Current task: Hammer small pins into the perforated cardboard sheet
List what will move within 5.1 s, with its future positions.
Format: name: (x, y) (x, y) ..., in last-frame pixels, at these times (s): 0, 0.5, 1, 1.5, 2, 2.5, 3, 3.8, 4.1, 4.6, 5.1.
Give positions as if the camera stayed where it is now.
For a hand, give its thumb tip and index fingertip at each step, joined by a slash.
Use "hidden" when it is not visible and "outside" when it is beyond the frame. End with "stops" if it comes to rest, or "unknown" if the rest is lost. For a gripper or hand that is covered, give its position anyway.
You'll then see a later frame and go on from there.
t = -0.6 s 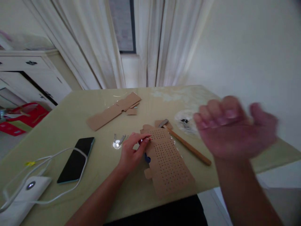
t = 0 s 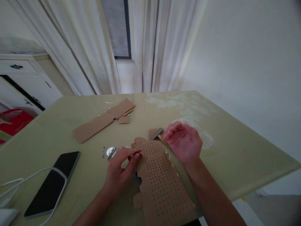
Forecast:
left hand: (137, 154)/(141, 151) (134, 153)/(138, 149) (133, 153)/(137, 148) (133, 153)/(136, 149) (132, 153)/(135, 150) (133, 153)/(136, 150) (134, 153)/(137, 150) (135, 153)/(140, 151) stops
right hand: (185, 123)/(174, 130) (166, 126)/(164, 135) (159, 129)/(164, 143) (151, 141)/(158, 146) (152, 138)/(158, 146) (150, 141)/(157, 146) stops

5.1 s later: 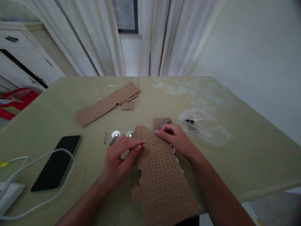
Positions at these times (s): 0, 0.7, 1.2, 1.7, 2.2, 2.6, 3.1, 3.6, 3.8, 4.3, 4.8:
right hand: (155, 132)/(162, 138) (155, 132)/(162, 138) (155, 132)/(162, 138) (154, 132)/(162, 138) (154, 132)/(162, 138) (154, 132)/(162, 138) (155, 132)/(162, 138) (165, 121)/(168, 129) (171, 123)/(177, 123) (169, 132)/(173, 130) (168, 134)/(172, 135)

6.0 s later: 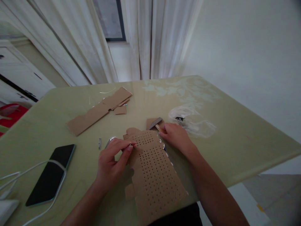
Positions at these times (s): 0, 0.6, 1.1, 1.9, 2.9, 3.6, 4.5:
wooden-handled hammer: (156, 123) (161, 118) (147, 128) (116, 151) (98, 157) (107, 149) (111, 153)
left hand: (130, 146)/(135, 145) (132, 142)/(135, 139) (134, 142)/(138, 139) (135, 142)/(139, 141) (137, 143)/(140, 144) (138, 143)/(141, 144) (143, 150)/(142, 139)
right hand: (162, 132)/(165, 135) (167, 120)/(169, 127) (161, 121)/(171, 131) (151, 128)/(166, 138) (142, 135)/(160, 143) (145, 132)/(161, 142) (145, 136)/(158, 145)

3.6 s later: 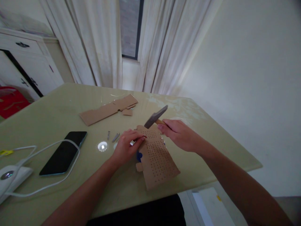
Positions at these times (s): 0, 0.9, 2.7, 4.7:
wooden-handled hammer: (156, 117) (154, 121) hidden (187, 91)
left hand: (144, 138)/(146, 139) (147, 144)/(147, 136) (106, 133)/(101, 135) (143, 134)/(147, 135)

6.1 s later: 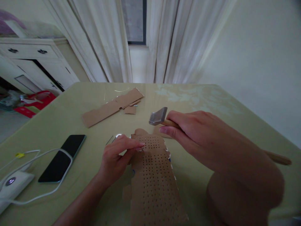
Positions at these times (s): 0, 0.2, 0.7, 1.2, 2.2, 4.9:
left hand: (136, 145)/(143, 145) (136, 145)/(143, 146) (142, 147)/(144, 142) (142, 146)/(143, 146) (143, 147)/(143, 149) (141, 149)/(144, 150)

